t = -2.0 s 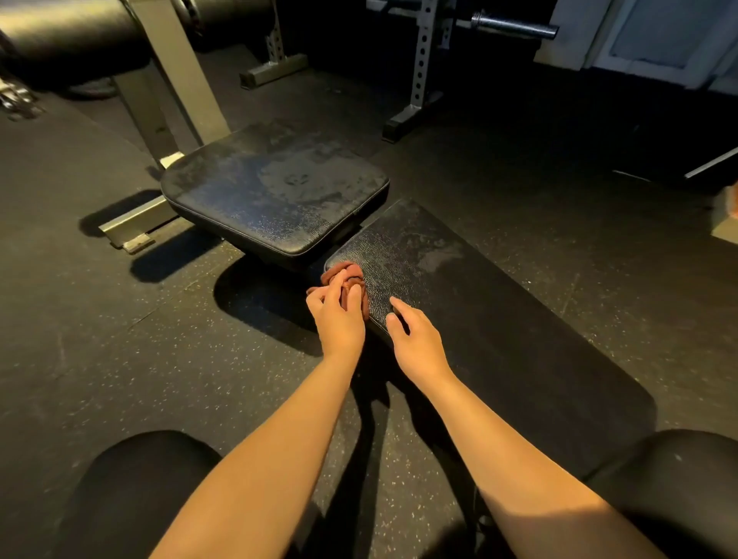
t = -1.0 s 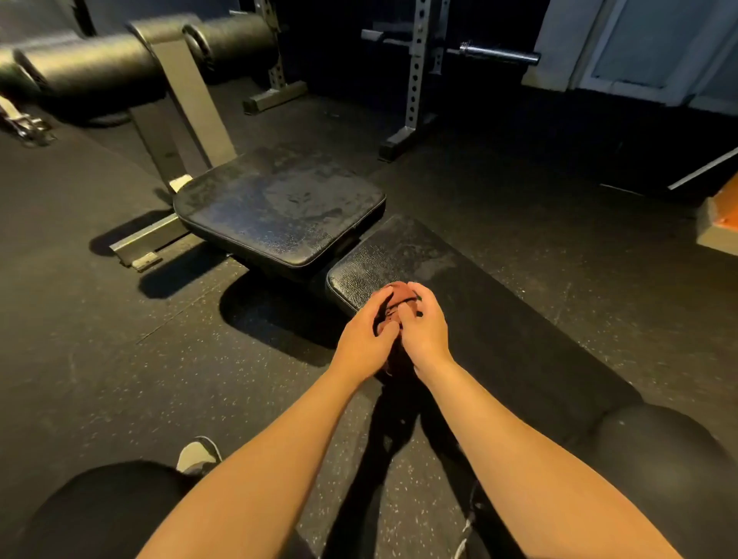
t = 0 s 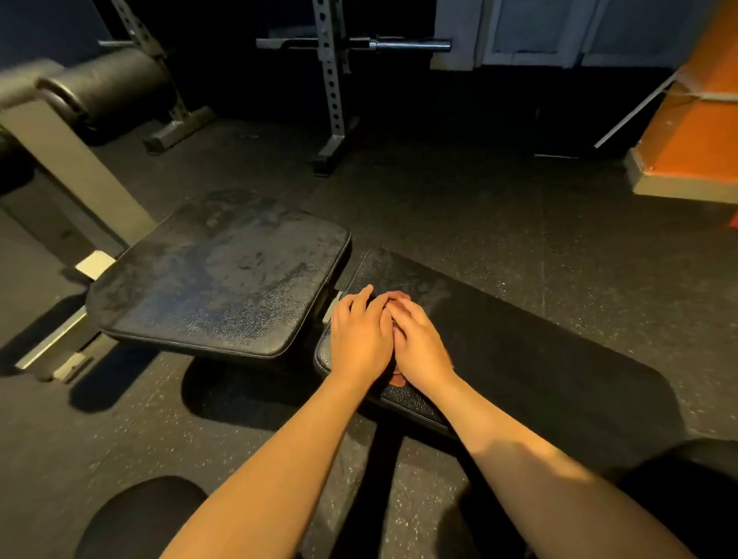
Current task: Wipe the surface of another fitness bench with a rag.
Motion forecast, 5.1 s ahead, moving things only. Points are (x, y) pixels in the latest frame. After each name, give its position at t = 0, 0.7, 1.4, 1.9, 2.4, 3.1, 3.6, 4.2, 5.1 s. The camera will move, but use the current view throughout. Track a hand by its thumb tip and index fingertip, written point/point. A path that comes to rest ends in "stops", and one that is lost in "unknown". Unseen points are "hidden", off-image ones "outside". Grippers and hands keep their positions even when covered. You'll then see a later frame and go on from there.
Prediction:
reddish-brown rag: (395, 328) (405, 304) (339, 354) (309, 369) (319, 371) (259, 359) (225, 358) (246, 357) (191, 362)
left hand: (383, 309)/(383, 296) (354, 312)/(351, 298) (297, 351)/(299, 331) (305, 352)/(297, 329) (311, 366)/(317, 340) (244, 361)/(258, 340) (203, 362)/(224, 338) (208, 359)/(223, 335) (174, 351)/(181, 325)
right hand: (393, 323)/(386, 301) (393, 291)/(390, 271) (321, 355)/(311, 325) (316, 344)/(301, 333) (326, 365)/(327, 345) (255, 360)/(243, 335) (219, 368)/(211, 349) (232, 352)/(234, 340) (189, 335)/(185, 323)

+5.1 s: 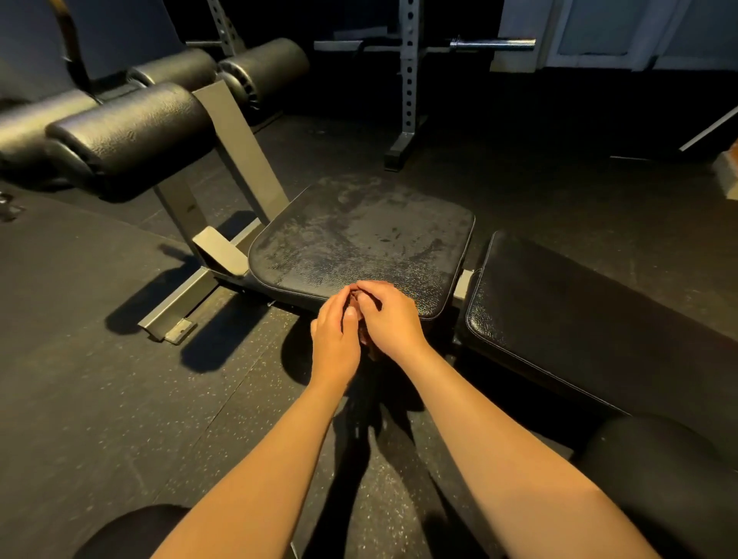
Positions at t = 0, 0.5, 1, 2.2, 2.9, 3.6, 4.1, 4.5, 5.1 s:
reddish-brown rag: (362, 317) (370, 297) (351, 295) (362, 302) (435, 330) (422, 320) (273, 276) (291, 279) (260, 275)
left hand: (349, 306)/(347, 285) (371, 306)/(372, 288) (348, 303)/(348, 283) (352, 298)/(352, 277) (432, 319)/(433, 288) (320, 310)/(319, 290) (274, 287)/(272, 264) (295, 292)/(294, 270) (270, 280)/(261, 265)
right hand: (364, 292)/(355, 282) (387, 302)/(378, 290) (371, 290)/(361, 283) (421, 297)/(414, 287) (436, 303)/(431, 286) (366, 285)/(364, 287) (277, 268)/(273, 264) (302, 272)/(295, 263) (282, 265)/(278, 260)

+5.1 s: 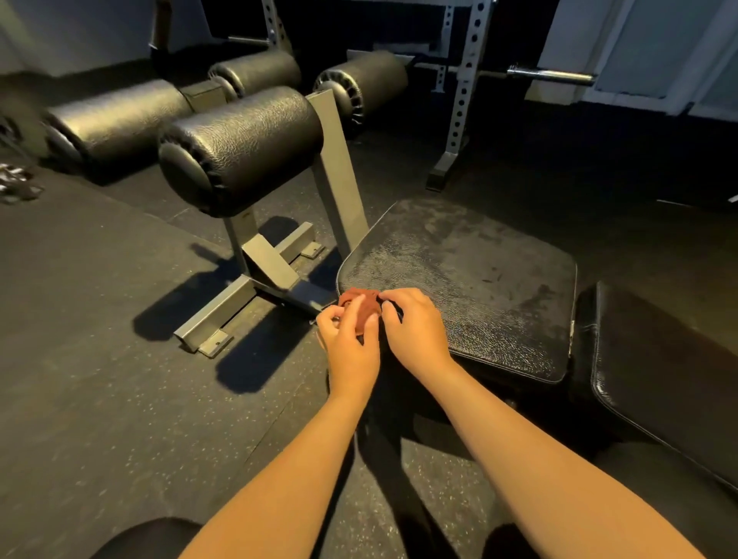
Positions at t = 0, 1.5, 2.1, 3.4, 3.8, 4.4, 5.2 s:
reddish-brown rag: (359, 310) (364, 255) (371, 299) (401, 295) (405, 252) (386, 254) (536, 304)
left hand: (371, 318)/(360, 298) (365, 256)/(373, 249) (393, 307)/(387, 274) (377, 277)/(374, 264) (386, 256)/(388, 252) (376, 261)/(372, 256) (487, 297)/(489, 284)
right hand: (388, 302)/(379, 295) (380, 267)/(375, 262) (407, 299)/(400, 294) (401, 284)/(393, 271) (394, 261)/(384, 262) (383, 266)/(370, 251) (565, 304)/(557, 296)

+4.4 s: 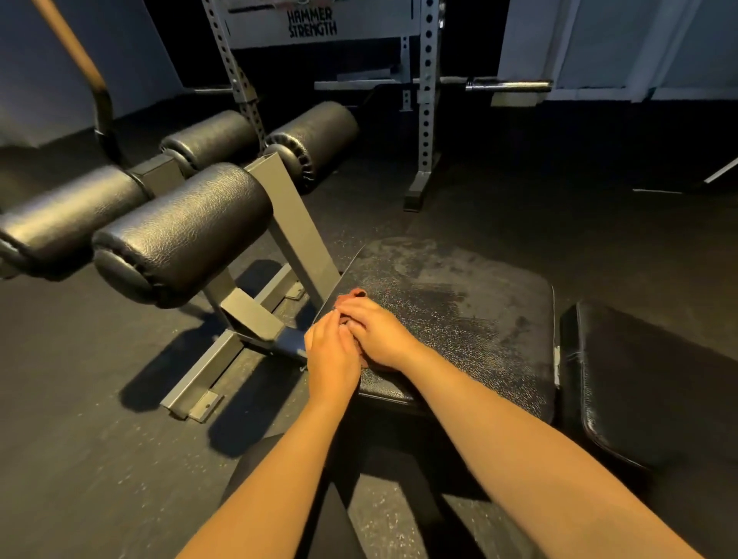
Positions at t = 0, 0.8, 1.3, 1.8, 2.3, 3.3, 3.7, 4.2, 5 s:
reddish-brown rag: (354, 309) (514, 343) (490, 322) (492, 294) (471, 271) (386, 254) (367, 252) (436, 299) (583, 347)
left hand: (342, 321)/(341, 312) (460, 344)/(463, 327) (456, 330)/(453, 316) (452, 290)/(450, 283) (441, 278)/(448, 283) (358, 261)/(363, 261) (352, 268)/(363, 269) (407, 307)/(418, 303) (560, 335)/(572, 336)
right hand: (351, 323)/(338, 308) (542, 340)/(533, 332) (461, 334)/(453, 314) (467, 299)/(460, 288) (447, 282)/(442, 277) (379, 256)/(377, 248) (357, 268)/(349, 253) (430, 303)/(424, 288) (574, 348)/(569, 337)

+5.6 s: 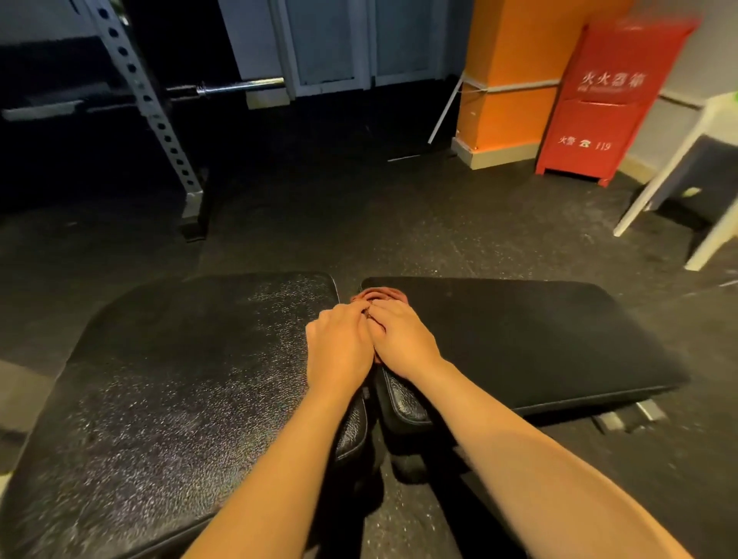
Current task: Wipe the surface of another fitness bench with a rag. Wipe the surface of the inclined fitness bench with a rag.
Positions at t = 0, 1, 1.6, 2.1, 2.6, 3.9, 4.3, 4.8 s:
reddish-brown rag: (382, 304) outside hidden hidden hidden hidden hidden hidden
left hand: (356, 314)/(369, 308) outside unknown
right hand: (368, 315)/(358, 313) outside unknown

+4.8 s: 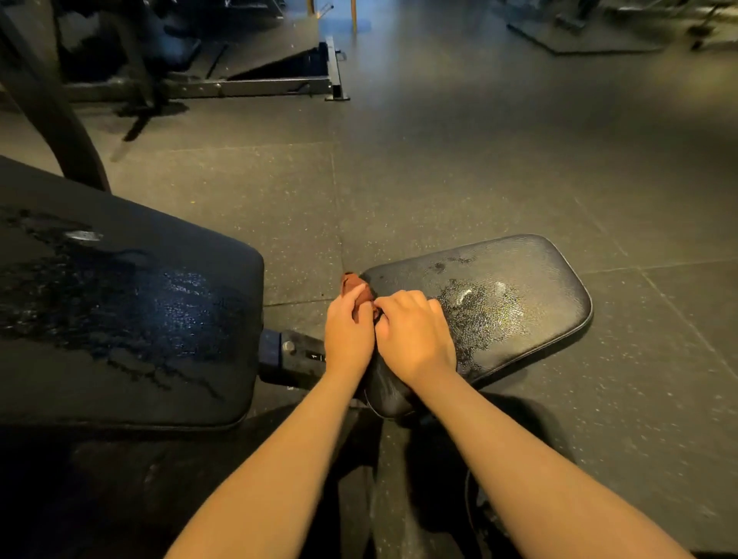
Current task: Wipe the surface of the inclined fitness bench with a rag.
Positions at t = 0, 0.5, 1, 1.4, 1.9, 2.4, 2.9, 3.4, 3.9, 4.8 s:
reddish-brown rag: (357, 295) (354, 311) (357, 319) (357, 301) (355, 287) (351, 312) (358, 340) (383, 413) (421, 401) (435, 394)
left hand: (364, 304)/(363, 286) (364, 322)/(365, 302) (368, 336)/(375, 320) (365, 311)/(370, 297) (363, 300)/(367, 285) (364, 326)/(367, 307) (369, 354)/(367, 330) (380, 419)/(388, 393) (375, 404)/(386, 379) (365, 403)/(376, 380)
right hand: (386, 314)/(380, 305) (387, 325)/(381, 312) (388, 329)/(382, 318) (386, 325)/(378, 318) (381, 310)/(376, 307) (381, 326)/(372, 320) (394, 358)/(391, 343) (407, 407)/(401, 377) (465, 379)/(446, 358) (418, 397)/(421, 378)

